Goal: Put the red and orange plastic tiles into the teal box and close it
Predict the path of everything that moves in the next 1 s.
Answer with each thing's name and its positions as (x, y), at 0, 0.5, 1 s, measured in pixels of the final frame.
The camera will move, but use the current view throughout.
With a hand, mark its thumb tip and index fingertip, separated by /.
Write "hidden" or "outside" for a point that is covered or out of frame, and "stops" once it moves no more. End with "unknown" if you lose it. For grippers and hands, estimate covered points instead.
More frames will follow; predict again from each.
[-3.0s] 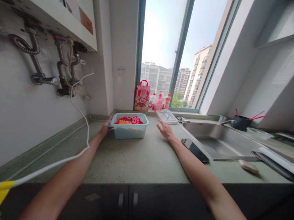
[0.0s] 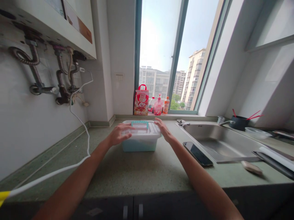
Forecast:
right hand: (155, 122)/(154, 118) (147, 129)/(146, 117) (149, 132)/(146, 130)

